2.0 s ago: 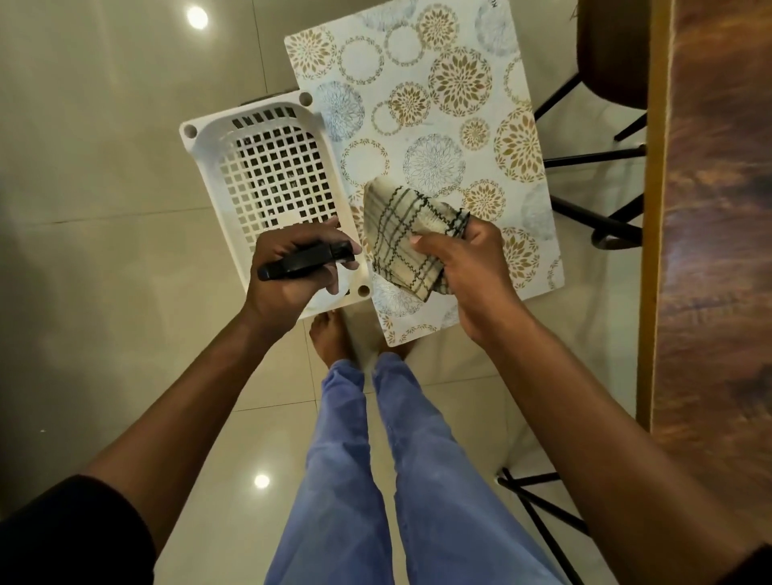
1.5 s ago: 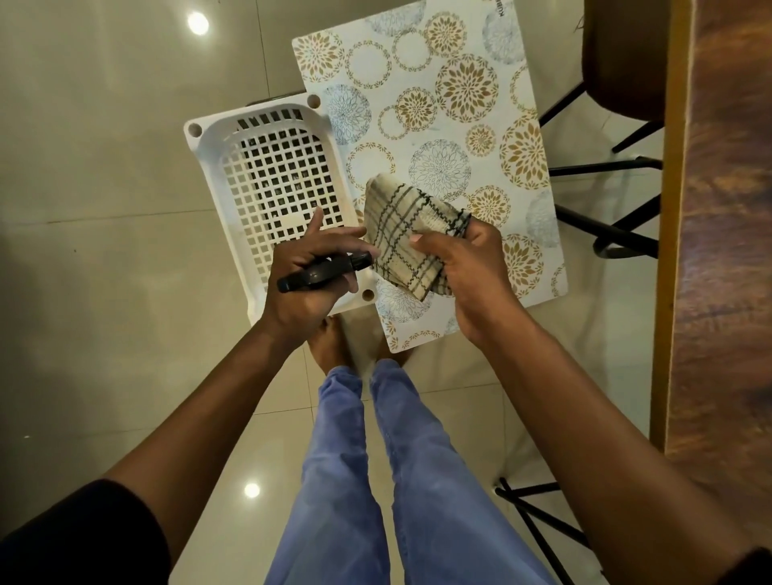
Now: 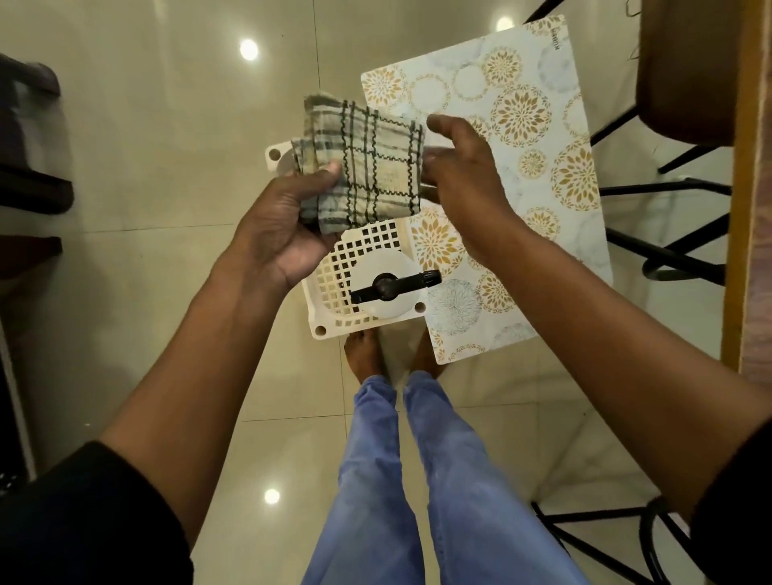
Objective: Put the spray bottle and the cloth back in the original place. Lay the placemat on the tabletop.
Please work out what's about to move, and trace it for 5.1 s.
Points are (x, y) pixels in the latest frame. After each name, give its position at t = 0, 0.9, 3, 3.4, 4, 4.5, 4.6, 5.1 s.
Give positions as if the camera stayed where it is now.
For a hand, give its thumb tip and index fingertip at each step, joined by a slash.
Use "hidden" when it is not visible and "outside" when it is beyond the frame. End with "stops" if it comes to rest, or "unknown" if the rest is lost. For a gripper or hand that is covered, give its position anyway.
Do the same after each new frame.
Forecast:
folded plaid cloth: (362, 166) (348, 189) stops
white floral placemat: (495, 187) (495, 187) (479, 186) (488, 184) (524, 176) outside outside outside
left hand: (347, 181)/(342, 167) (326, 204)/(301, 165) unknown
right hand: (423, 163)/(419, 123) (386, 175)/(372, 142) (493, 338)/(496, 326) (505, 338)/(509, 328) (503, 326)/(508, 304) (518, 278)/(525, 221) (532, 259)/(547, 191) outside

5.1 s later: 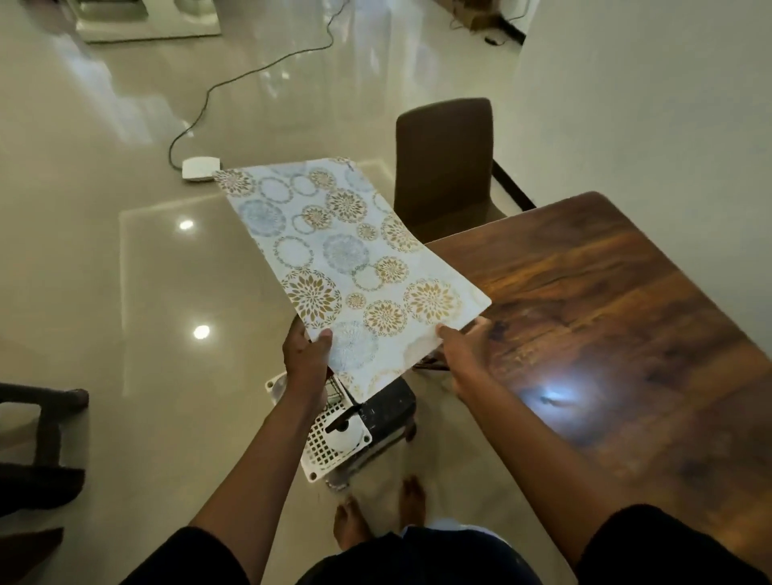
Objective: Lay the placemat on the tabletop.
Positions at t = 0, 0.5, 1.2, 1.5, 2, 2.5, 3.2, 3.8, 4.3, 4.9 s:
white floral placemat: (346, 256) (476, 314) (674, 413) (741, 443) outside outside outside outside outside outside
white floral placemat: hidden hidden hidden hidden (691, 391) (729, 448) outside outside outside outside
left hand: (328, 330)/(307, 309) (404, 367)/(410, 340) (574, 444)/(578, 419) (624, 443)/(628, 424) (655, 424)/(663, 414) (648, 417)/(660, 408) (684, 433)/(699, 423) (717, 532)/(730, 519) (732, 549)/(744, 537) (709, 550)/(722, 535)
right hand: (439, 328)/(468, 319) (568, 381)/(582, 370) outside outside outside outside outside outside outside outside

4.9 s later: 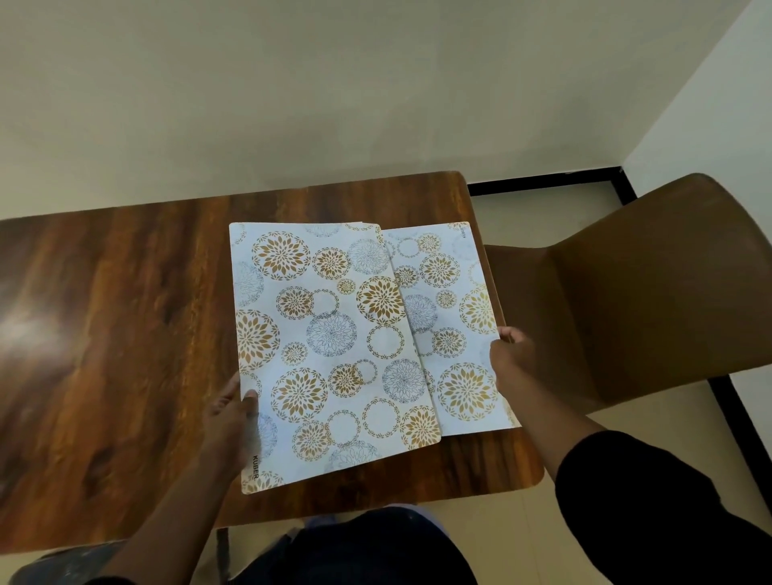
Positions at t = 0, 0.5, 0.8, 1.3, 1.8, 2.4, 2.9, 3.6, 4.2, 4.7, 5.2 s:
white floral placemat: (330, 335) (329, 335) (327, 335) (324, 341) (322, 342) (329, 339) (330, 340) (313, 344) (248, 343) (158, 352) (72, 373)
left hand: (249, 399)/(253, 374) (249, 397)/(249, 375) (247, 400)/(249, 377) (245, 406)/(246, 381) (243, 408)/(244, 386) (256, 406)/(255, 383) (253, 409)/(252, 385) (238, 421)/(236, 396) (177, 418)/(177, 394) (67, 422)/(61, 399) outside
right hand: (495, 346)/(492, 332) (494, 340)/(495, 337) (500, 341)/(498, 343) (503, 345)/(500, 345) (501, 346)/(500, 347) (483, 354)/(497, 344) (461, 374)/(477, 342) (442, 344)/(457, 329) (336, 352)/(329, 344) (255, 370)/(244, 353) (180, 373)/(168, 363)

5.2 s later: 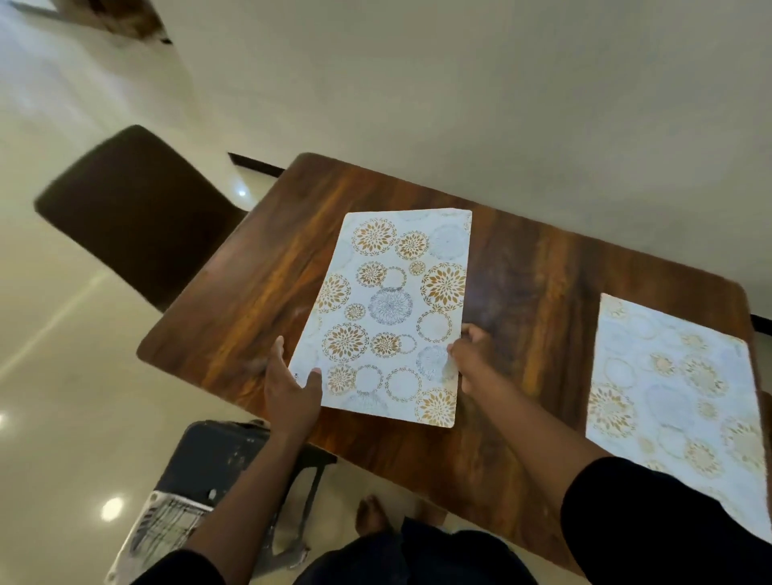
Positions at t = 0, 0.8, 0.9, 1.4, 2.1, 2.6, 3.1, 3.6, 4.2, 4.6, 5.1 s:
white floral placemat: (390, 306) (286, 250) (277, 249) (261, 255) stops
left hand: (315, 365)/(279, 337) (259, 330)/(233, 313) (256, 329)/(231, 313) (287, 336)/(245, 318) (294, 352)/(241, 323) stops
right hand: (457, 348)/(449, 335) (351, 289)/(344, 280) (338, 288)/(339, 277) (317, 301)/(326, 296) (339, 293)/(331, 252) stops

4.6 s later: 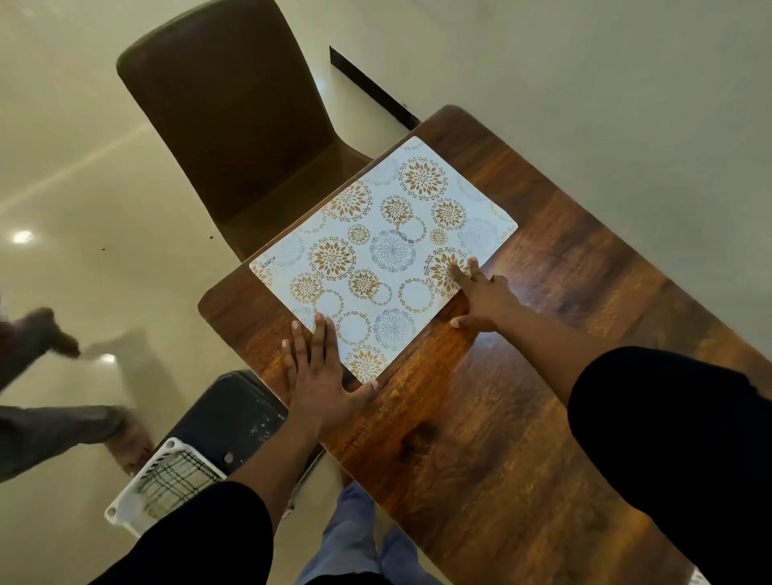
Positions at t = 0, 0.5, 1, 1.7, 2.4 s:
left hand: (378, 380)/(328, 320) (378, 380)/(328, 320) (375, 378)/(329, 321) (375, 375)/(328, 321) (402, 365)/(350, 310)
right hand: (448, 324)/(452, 264) (449, 324)/(452, 262) (446, 324)/(451, 262) (448, 324)/(451, 263) (475, 328)/(484, 282)

